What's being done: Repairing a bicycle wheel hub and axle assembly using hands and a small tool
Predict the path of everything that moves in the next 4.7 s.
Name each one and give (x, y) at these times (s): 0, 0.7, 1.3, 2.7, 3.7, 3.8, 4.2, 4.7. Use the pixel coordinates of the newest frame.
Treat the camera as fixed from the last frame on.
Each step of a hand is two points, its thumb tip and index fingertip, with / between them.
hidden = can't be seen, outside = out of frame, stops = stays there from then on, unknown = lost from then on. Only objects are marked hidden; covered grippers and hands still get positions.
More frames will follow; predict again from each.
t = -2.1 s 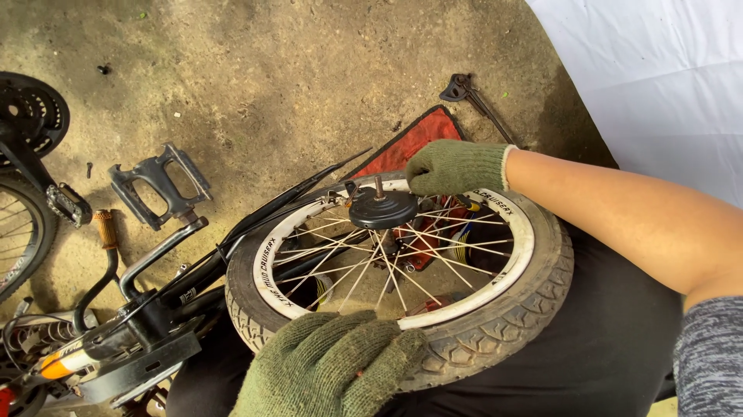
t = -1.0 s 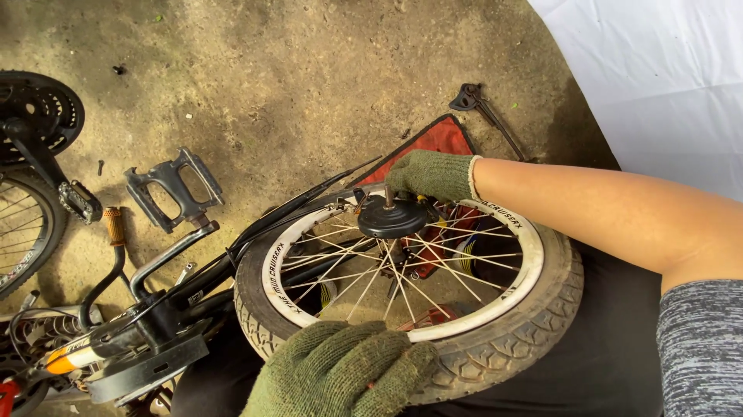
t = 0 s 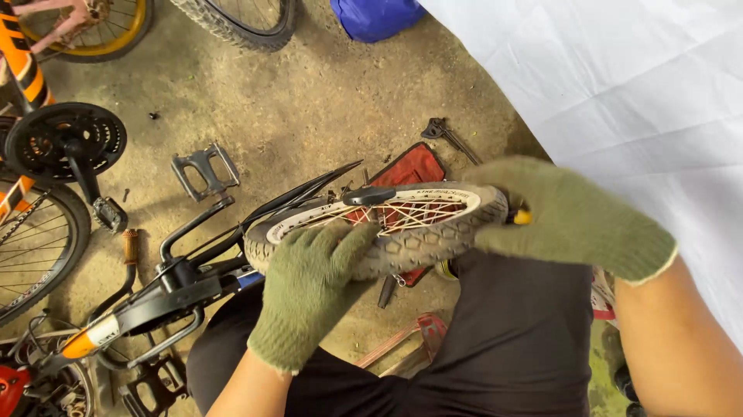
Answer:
small bicycle wheel with white rim: (377, 229) (392, 243) (394, 254) (398, 226) (397, 219) (394, 221) (399, 207) (399, 196)
small yellow and black hand tool: (520, 217) hidden hidden (531, 241) (529, 226) (530, 242) (527, 204) (533, 199)
left hand: (372, 280)/(370, 219) (390, 271)/(378, 225) (391, 290)/(379, 233) (350, 267)/(325, 230) (364, 261)/(340, 232) (358, 255)/(336, 219) (376, 254)/(353, 221) (343, 247)/(319, 220)
right hand: (486, 241)/(468, 177) (475, 217)/(471, 189) (479, 236)/(476, 197) (498, 217)/(503, 180) (506, 211)/(507, 173) (505, 221)/(510, 185) (508, 190)/(510, 153) (519, 188)/(535, 165)

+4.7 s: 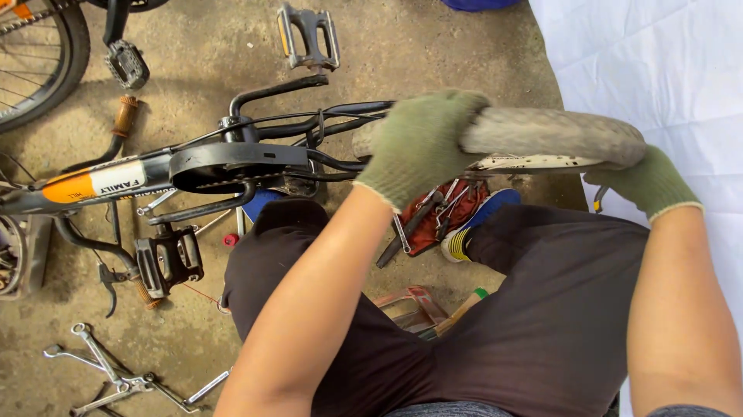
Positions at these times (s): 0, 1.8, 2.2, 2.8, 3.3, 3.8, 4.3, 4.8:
small bicycle wheel with white rim: (505, 141) (504, 150) (496, 168) (549, 87) (531, 27) (486, 35) (448, 60) (425, 73)
small yellow and black hand tool: (599, 198) (499, 184) (479, 206) (547, 148) (542, 88) (528, 83) (503, 100) (528, 193)
left hand: (483, 145)/(480, 105) (514, 164)/(505, 119) (499, 184)/(510, 138) (487, 99)/(469, 43) (407, 47)/outside (354, 54)/(333, 28) (368, 62)/(345, 33) (355, 50)/(327, 34)
right hand: (593, 183)/(612, 169) (505, 180)/(505, 173) (486, 197)/(494, 195) (575, 91)/(565, 98) (576, 14)/outside (540, 3)/outside (504, 53)/(498, 36) (469, 141)/(461, 147)

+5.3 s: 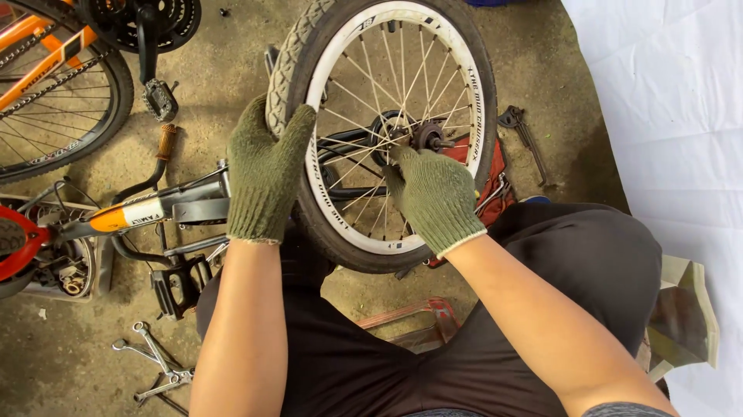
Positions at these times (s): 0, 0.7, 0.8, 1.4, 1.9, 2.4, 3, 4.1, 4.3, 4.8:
small bicycle wheel with white rim: (385, 130) (373, 138) (374, 138) (373, 141) (380, 135) (383, 142) (381, 144) (387, 138) (395, 135) (397, 129)
small yellow and black hand tool: hidden hidden hidden (446, 218) hidden hidden hidden hidden hidden (408, 248)
left hand: (320, 109)/(286, 98) (314, 122)/(294, 107) (314, 123)/(292, 105) (316, 121)/(293, 103) (320, 132)/(301, 114) (327, 125)/(302, 113) (331, 127)/(305, 117) (336, 129)/(309, 107) (340, 119)/(310, 103) (325, 118)/(307, 95)
right hand: (390, 170)/(400, 157) (384, 151)/(395, 157) (386, 150)/(395, 162) (383, 154)/(392, 169) (390, 135)/(394, 148) (387, 153)/(394, 158) (386, 166)/(390, 158) (446, 185)/(446, 175) (428, 184)/(434, 173) (404, 189)/(406, 170)

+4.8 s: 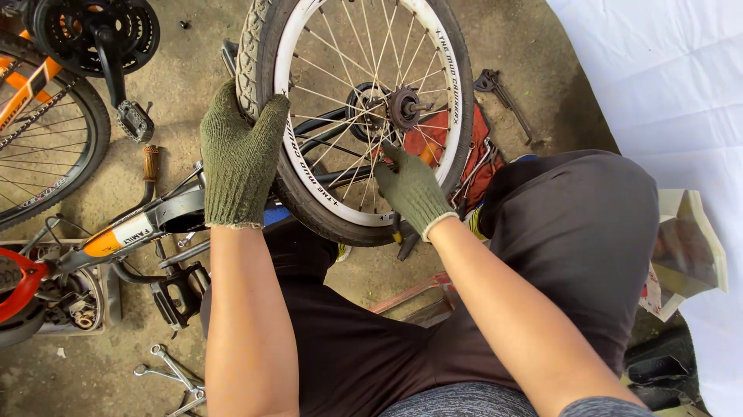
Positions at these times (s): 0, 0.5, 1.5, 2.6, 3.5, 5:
small yellow and black hand tool: (397, 227) (415, 209) (450, 171) (442, 186) (441, 183) (417, 236)
left hand: (280, 104)/(259, 84) (284, 102)/(268, 92) (287, 103)/(270, 87) (288, 110)/(270, 97) (288, 112)/(269, 96) (290, 99)/(266, 90)
right hand: (382, 167)/(383, 149) (381, 171)/(384, 150) (391, 152)/(395, 148) (389, 151)/(393, 151) (389, 150)/(392, 152) (386, 171)/(385, 146)

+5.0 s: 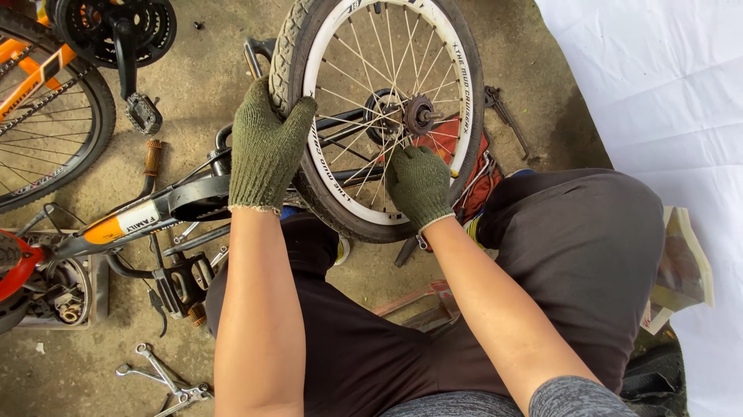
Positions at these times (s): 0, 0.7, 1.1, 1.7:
small yellow and black hand tool: (420, 240) hidden hidden (452, 191)
left hand: (315, 98)/(290, 88) (306, 106)/(289, 85) (308, 103)/(290, 90) (312, 105)/(289, 106)
right hand: (393, 175)/(393, 151) (408, 164)/(413, 149) (391, 161)/(392, 163) (400, 161)/(404, 160)

